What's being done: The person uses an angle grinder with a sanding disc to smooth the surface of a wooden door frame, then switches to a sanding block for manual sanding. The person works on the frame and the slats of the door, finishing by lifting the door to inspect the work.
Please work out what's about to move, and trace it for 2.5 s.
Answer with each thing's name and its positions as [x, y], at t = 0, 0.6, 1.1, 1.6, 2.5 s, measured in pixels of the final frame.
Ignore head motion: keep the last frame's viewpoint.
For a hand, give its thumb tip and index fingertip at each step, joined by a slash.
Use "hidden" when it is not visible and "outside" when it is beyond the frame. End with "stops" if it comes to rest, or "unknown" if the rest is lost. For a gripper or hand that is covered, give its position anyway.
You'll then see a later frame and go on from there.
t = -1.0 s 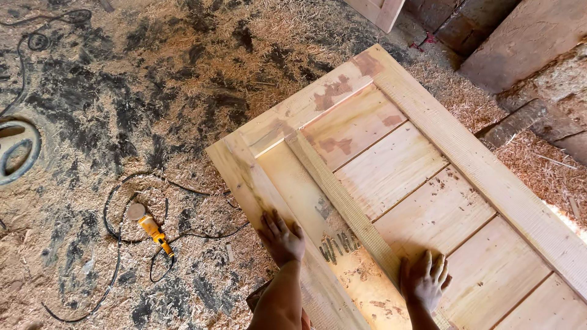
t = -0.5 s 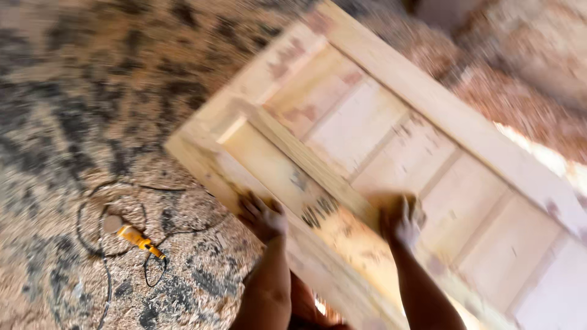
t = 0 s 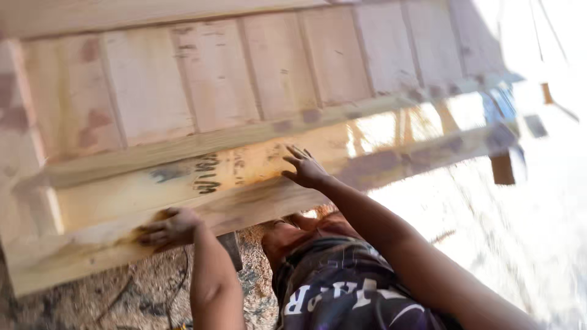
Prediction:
wooden slatted door: [280, 105] [293, 109] [333, 97] [344, 98] [307, 99]
left hand: [162, 212]/[135, 233] [200, 221]/[167, 229] [262, 210]/[261, 215] [274, 202]/[265, 201] [266, 205]/[262, 204]
right hand: [287, 172]/[287, 155] [419, 167]/[421, 172] [460, 155]/[441, 160] [464, 149]/[449, 145] [469, 148]/[459, 144]

